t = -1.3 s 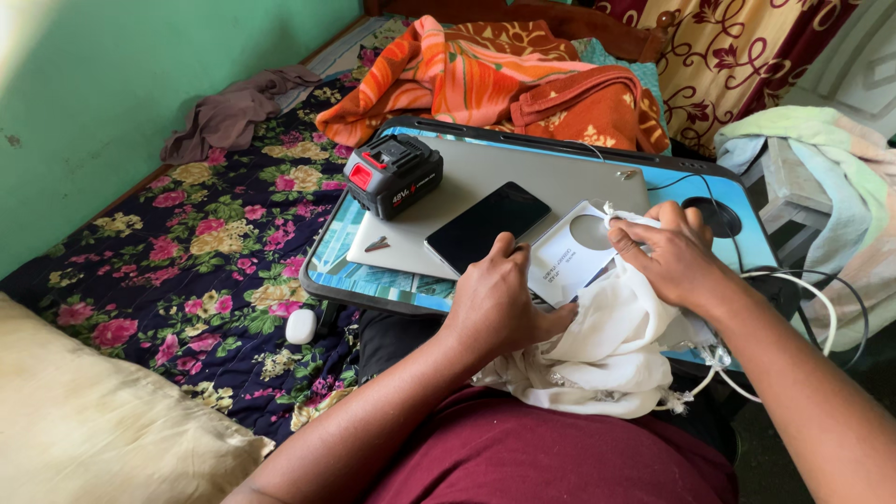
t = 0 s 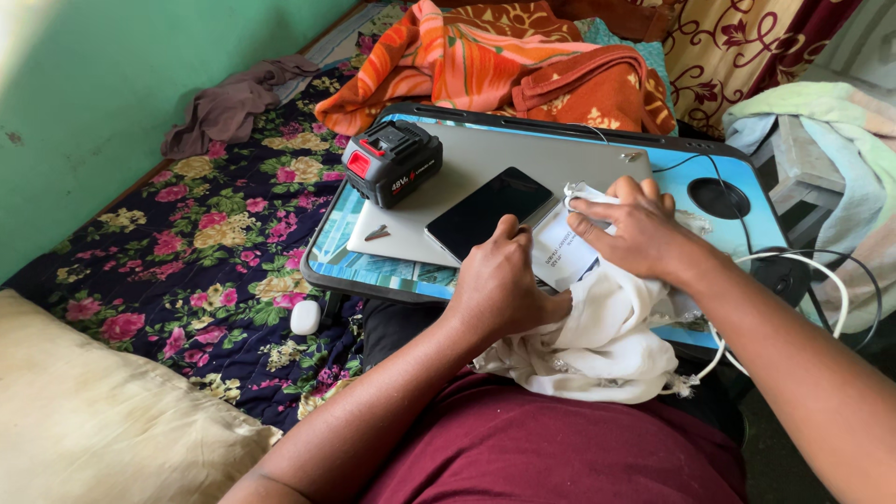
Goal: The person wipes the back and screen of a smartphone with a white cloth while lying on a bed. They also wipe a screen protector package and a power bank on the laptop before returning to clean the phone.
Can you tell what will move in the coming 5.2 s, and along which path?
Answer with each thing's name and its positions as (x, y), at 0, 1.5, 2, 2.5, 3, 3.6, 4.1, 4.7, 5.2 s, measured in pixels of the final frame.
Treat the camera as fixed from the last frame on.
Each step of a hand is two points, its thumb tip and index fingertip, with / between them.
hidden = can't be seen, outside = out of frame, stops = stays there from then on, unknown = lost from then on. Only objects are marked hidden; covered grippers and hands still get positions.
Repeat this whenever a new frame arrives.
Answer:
phone case with round camera cutout: (567, 244) (570, 238) (583, 234) (577, 231) (581, 236) (591, 212) stops
white cloth: (599, 330) (601, 329) (610, 344) (617, 319) (614, 321) (600, 324) (588, 340) (597, 338) (610, 321)
left hand: (568, 295)/(524, 255) (569, 292)/(528, 243) (575, 298)/(530, 247) (577, 289)/(525, 250) (575, 294)/(527, 246) (542, 271)/(547, 187) (542, 269)/(545, 188) (544, 270)/(547, 187) (543, 269)/(536, 184)
right hand: (575, 224)/(577, 207) (584, 222)/(576, 205) (590, 279)/(574, 276) (650, 213)/(648, 207) (653, 220)/(630, 206) (647, 234)/(634, 209) (591, 263)/(578, 237) (578, 263)/(563, 246) (666, 196)/(657, 181)

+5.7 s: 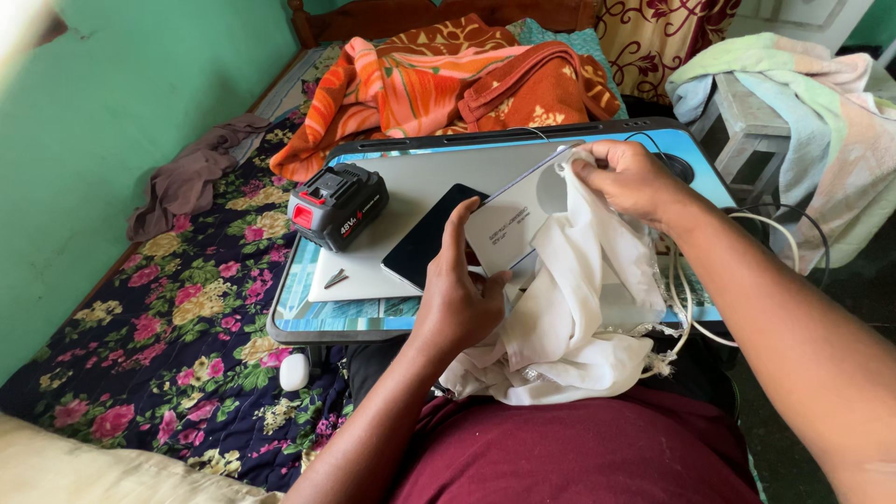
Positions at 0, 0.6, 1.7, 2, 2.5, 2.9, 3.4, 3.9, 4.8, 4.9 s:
phone case with round camera cutout: (522, 214) (491, 191) (503, 213) (517, 193) (524, 204) (522, 202) (518, 206) (511, 198) (529, 210) (536, 222)
white cloth: (571, 305) (560, 302) (547, 324) (536, 354) (537, 355) (529, 355) (541, 330) (549, 317) (578, 299) (592, 294)
left hand: (501, 279)/(472, 203) (456, 175)/(447, 178) (434, 178)/(498, 164) (389, 187)/(492, 164) (362, 191)/(494, 157) (465, 193)/(489, 151) (475, 207)/(486, 182) (460, 201)/(469, 176) (500, 249)/(524, 209) (512, 264)/(543, 231)
right hand: (573, 165)/(564, 165) (573, 163)/(556, 165) (524, 152)/(531, 148) (474, 265)/(455, 233) (465, 283)/(455, 249) (481, 310)/(486, 282) (521, 252)/(544, 227) (556, 225)/(581, 208) (623, 156)/(618, 158) (627, 165)/(625, 156)

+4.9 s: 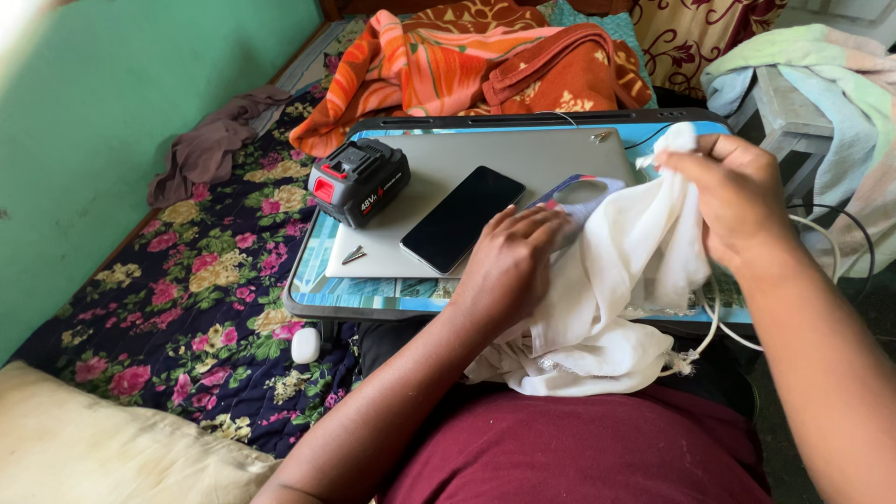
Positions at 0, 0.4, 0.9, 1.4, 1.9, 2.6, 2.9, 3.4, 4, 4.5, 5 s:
phone case with round camera cutout: (567, 209) (559, 226) (564, 217) (545, 233) (545, 236) (551, 230) (555, 225) (547, 227) (563, 216) (549, 228) (543, 218)
white cloth: (616, 287) (592, 321) (568, 345) (579, 323) (587, 318) (581, 322) (587, 320) (587, 311) (574, 337) (585, 328) (578, 338)
left hand: (538, 250)/(573, 218) (556, 275)/(520, 209) (537, 283)/(504, 215) (549, 283)/(499, 201) (545, 279)/(501, 207) (550, 282)/(498, 204) (550, 283)/(516, 241) (540, 278)/(519, 234) (554, 284)/(500, 231) stops
right hand: (667, 155)/(665, 147) (612, 234)/(596, 180) (550, 280)/(534, 254) (545, 225)/(548, 189) (553, 210)/(567, 173) (581, 262)/(590, 214) (586, 231)/(609, 188) (542, 207)/(560, 171) (573, 273)/(551, 247) (573, 257)/(570, 223) (578, 274)/(577, 232)

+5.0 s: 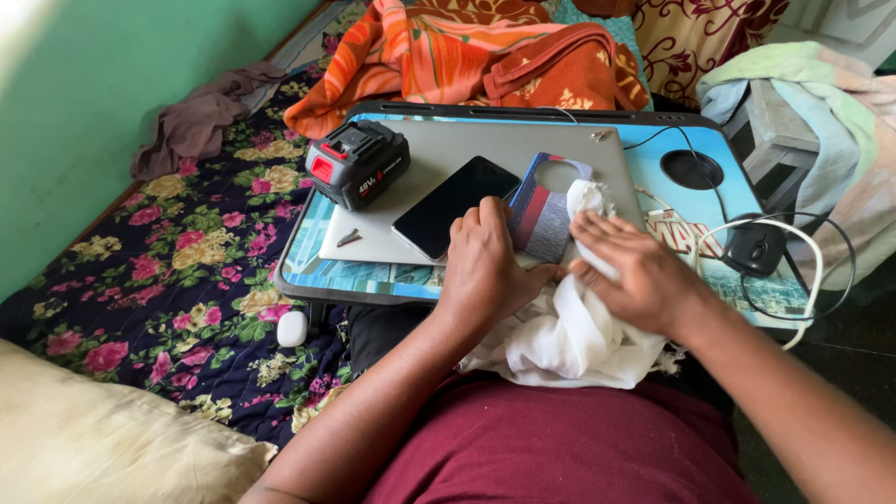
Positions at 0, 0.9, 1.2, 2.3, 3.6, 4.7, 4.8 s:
phone case with round camera cutout: (547, 209) (567, 197) (559, 205) (570, 202) (565, 193) stops
white cloth: (574, 329) (572, 322) (583, 314) (609, 319) (585, 329) stops
left hand: (555, 273)/(507, 220) (554, 262)/(549, 234) (562, 260)/(550, 229) (552, 241)/(544, 223) (564, 241)/(544, 221) (572, 250)/(531, 203) (566, 250)/(532, 195)
right hand: (578, 266)/(577, 226) (572, 248)/(567, 221) (574, 233)/(578, 202) (646, 252)/(676, 254) (583, 232)/(573, 215) (569, 217)/(562, 212) (568, 237)/(558, 231)

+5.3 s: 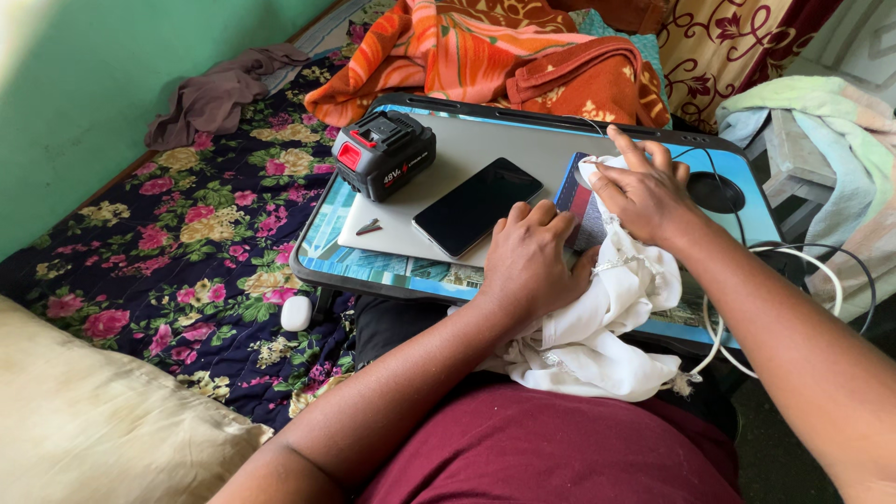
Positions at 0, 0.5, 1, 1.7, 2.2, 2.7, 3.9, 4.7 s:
phone case with round camera cutout: (584, 204) (579, 200) (585, 195) (582, 187) (599, 208) (618, 172) (645, 228) hidden
white cloth: (605, 311) (607, 309) (604, 326) (602, 333) (606, 342) (621, 331) (590, 341) (595, 337)
left hand: (595, 256)/(572, 226) (588, 254)/(571, 229) (592, 260)/(575, 224) (585, 264)/(551, 213) (608, 273)/(569, 239) (626, 209)/(587, 219) (578, 266)/(557, 174) (579, 285)/(568, 175)
right hand: (595, 184)/(594, 172) (594, 181)/(576, 160) (584, 215)/(567, 209) (564, 211)/(562, 200) (627, 261)/(618, 244) (697, 210)/(698, 202) (577, 224)/(594, 202) (589, 245)/(592, 232)

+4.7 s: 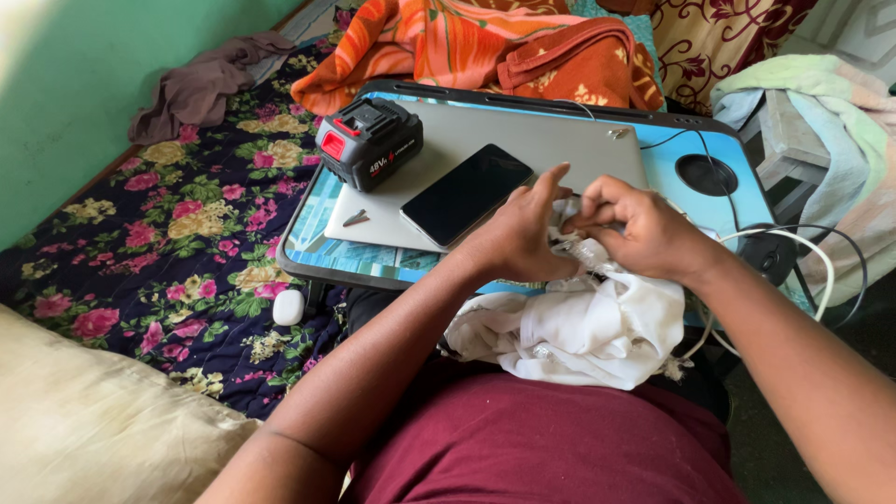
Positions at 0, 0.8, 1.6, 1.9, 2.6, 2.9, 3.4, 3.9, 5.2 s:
phone case with round camera cutout: hidden (612, 226) (627, 222) (610, 224) (622, 222) (609, 223) (608, 229) (614, 227) (595, 211)
white cloth: (588, 325) (604, 315) (587, 325) (591, 325) (589, 324) (593, 323) (594, 319) (592, 322) (607, 290)
left hand: (572, 273)/(561, 161) (575, 239)/(556, 156) (578, 261)/(549, 157) (585, 265)/(541, 158) (581, 263)/(542, 164) (581, 263)/(540, 163) (584, 266)/(538, 163) (583, 266)/(539, 163) (501, 230)/(429, 141)
right hand: (582, 232)/(586, 219) (679, 226)/(667, 204) (569, 223)/(575, 206) (592, 237)/(579, 230) (584, 214)/(560, 209) (600, 247)/(578, 242) (582, 220)/(584, 198) (570, 214)/(576, 194) (646, 158)/(645, 123)

